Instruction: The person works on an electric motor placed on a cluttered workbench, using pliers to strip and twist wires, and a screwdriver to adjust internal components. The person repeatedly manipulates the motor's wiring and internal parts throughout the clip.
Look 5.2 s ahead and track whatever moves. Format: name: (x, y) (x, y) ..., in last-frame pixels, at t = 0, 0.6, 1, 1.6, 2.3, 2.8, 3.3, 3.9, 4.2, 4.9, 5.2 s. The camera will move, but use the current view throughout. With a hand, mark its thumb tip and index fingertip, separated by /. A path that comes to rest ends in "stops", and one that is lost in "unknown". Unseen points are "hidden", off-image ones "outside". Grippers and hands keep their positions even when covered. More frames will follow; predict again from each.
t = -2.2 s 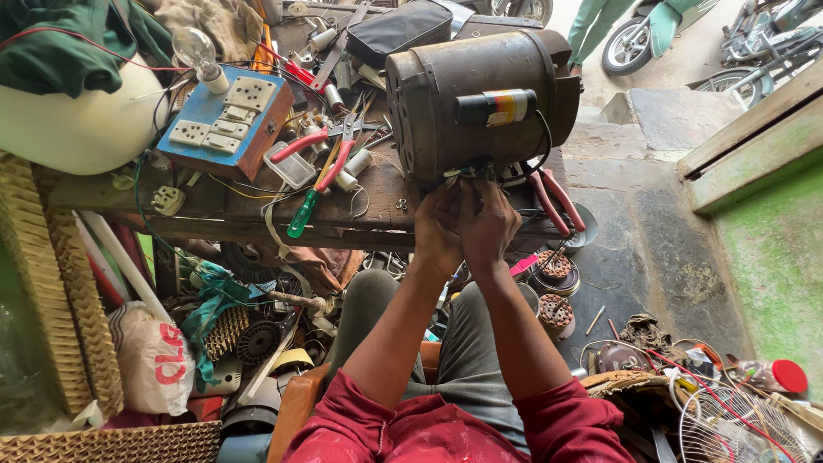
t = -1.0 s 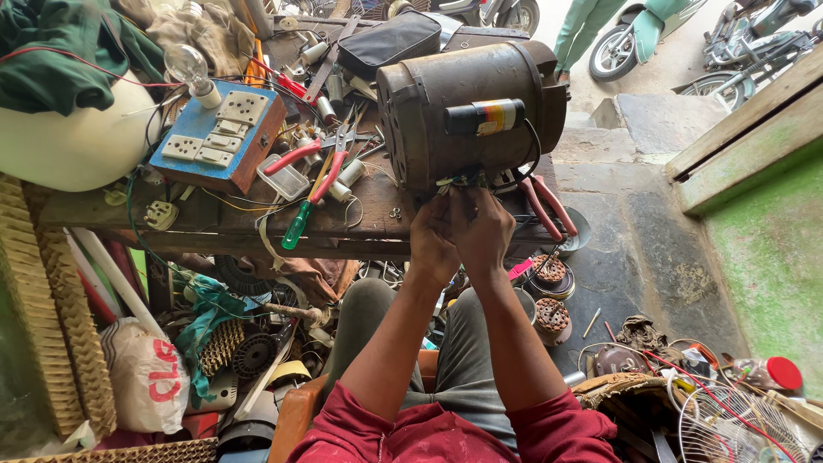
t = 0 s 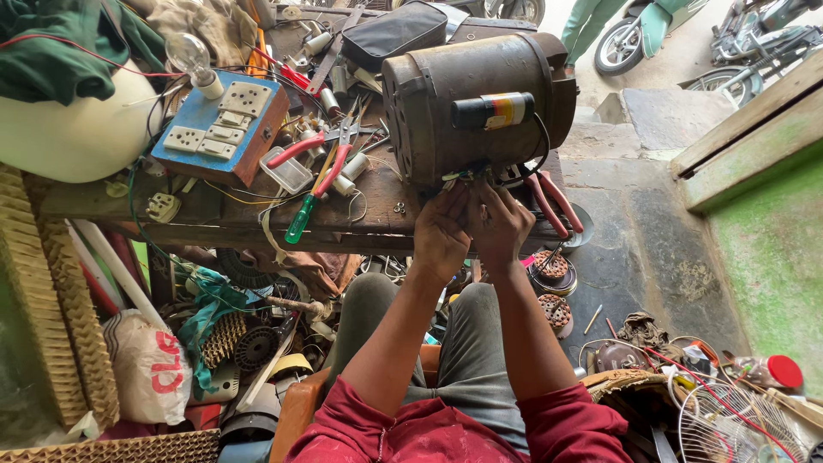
bunch of motor lead wires: (459, 177) (457, 182) (455, 192) (454, 199) (458, 188) (457, 180) stops
left hand: (440, 196)/(456, 184) (443, 200)/(460, 186) (436, 224)/(449, 215) (444, 216)/(442, 203) (454, 221)/(464, 203) (449, 201)/(451, 189) (456, 193)/(452, 190) (454, 197)/(452, 187) (455, 196)/(451, 188) (455, 197)/(459, 185) (454, 198)/(459, 185)
right hand: (475, 191)/(478, 177) (460, 206)/(469, 204) (499, 224)/(504, 227) (503, 216)/(502, 211) (476, 212)/(474, 208) (473, 192)/(479, 183) (474, 185)/(476, 181) (470, 190)/(472, 178) (465, 192)/(468, 185) (461, 191)/(464, 190) (468, 197)/(474, 192)

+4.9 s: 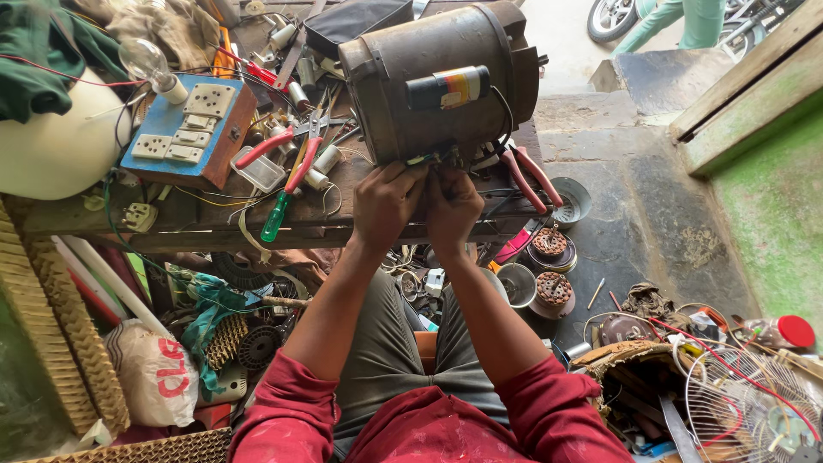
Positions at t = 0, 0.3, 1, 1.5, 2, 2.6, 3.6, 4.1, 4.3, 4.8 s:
left hand: (420, 179)/(423, 167) (420, 180)/(423, 167) (423, 176)/(422, 167) (420, 178)/(418, 168) (425, 176)/(422, 169) (422, 186)/(423, 175) (420, 186)/(420, 181) (418, 187)/(420, 183) (418, 187)/(420, 180) (420, 190)/(421, 176)
right hand: (432, 173)/(434, 172) (438, 178)/(444, 173) (438, 176)/(443, 163) (445, 187)/(448, 178) (437, 176)/(443, 162) (435, 176)/(440, 165) (433, 188)/(436, 175) (437, 177)/(437, 165) (437, 178)/(436, 168) (435, 169)/(437, 170)

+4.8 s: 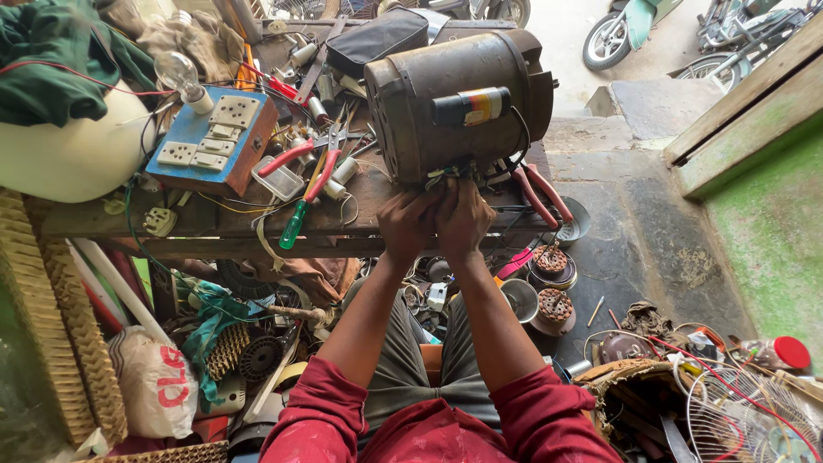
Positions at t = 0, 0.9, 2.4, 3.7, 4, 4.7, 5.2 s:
left hand: (436, 200)/(438, 187) (436, 196)/(438, 184) (441, 194)/(443, 179) (441, 202)/(446, 178) (441, 199)/(441, 176) (440, 206)/(442, 194) (444, 211)/(447, 200)
right hand: (451, 180)/(453, 181) (451, 186)/(457, 182) (456, 192)/(460, 183) (460, 196)/(457, 180) (450, 193)/(448, 181) (452, 207)/(456, 187) (461, 207)/(457, 202)

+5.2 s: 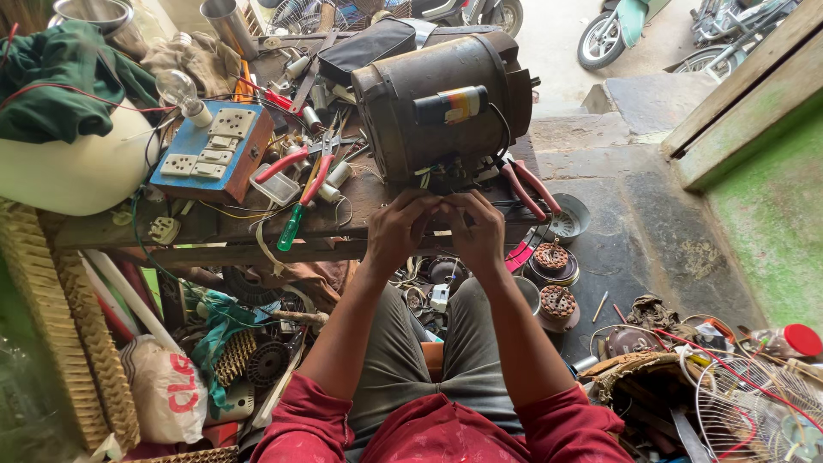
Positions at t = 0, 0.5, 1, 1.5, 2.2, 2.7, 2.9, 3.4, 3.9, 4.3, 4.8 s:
red-handled combination pliers: (523, 183) (523, 183) (519, 182) (524, 232) (501, 236) (500, 242) (498, 254) (502, 247) (498, 236) (484, 275) (500, 233)
left hand: (434, 208)/(436, 198) (435, 216)/(441, 208) (439, 213)/(442, 207) (436, 209)/(440, 203) (437, 211)/(441, 204) (436, 213)/(440, 207) (438, 214)/(442, 209) (436, 210)/(441, 206) (438, 214)/(442, 207) (440, 218)/(444, 213) (436, 215)/(439, 208)
right hand: (450, 205)/(446, 200) (467, 212)/(463, 215) (521, 192)/(534, 173) (533, 259)/(524, 241) (523, 256)/(497, 233) (514, 262)/(504, 250) (514, 281)/(503, 266) (516, 278)/(497, 252) (507, 255)/(499, 238) (499, 314)/(479, 283) (511, 252)/(497, 228)

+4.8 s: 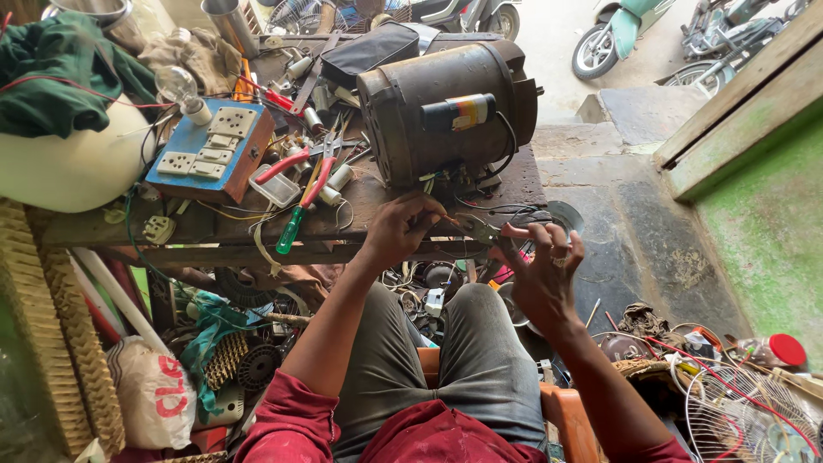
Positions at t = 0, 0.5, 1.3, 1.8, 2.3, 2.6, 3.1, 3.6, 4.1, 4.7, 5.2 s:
red-handled combination pliers: (502, 237) (487, 269) (503, 241) (497, 265) (506, 244) (495, 278) (501, 232) (489, 267) (546, 197) (519, 191) (532, 189)
left hand: (438, 218)/(441, 211) (439, 215)/(442, 212) (442, 216)/(444, 210) (441, 217)/(443, 212) (443, 219)/(444, 214) (440, 216)/(442, 210) (437, 215)/(439, 208) (440, 219)/(443, 214) (444, 206)/(437, 200) (433, 195)/(429, 189) (430, 202)/(429, 194)
right hand: (511, 255)/(498, 232) (499, 303)/(485, 286) (512, 256)/(504, 234) (504, 305)/(492, 270) (525, 255)/(506, 233) (506, 316)/(488, 285) (504, 252)/(500, 227) (499, 299)/(482, 270) (559, 230)/(553, 207) (518, 208)/(521, 178) (449, 193)/(452, 177)

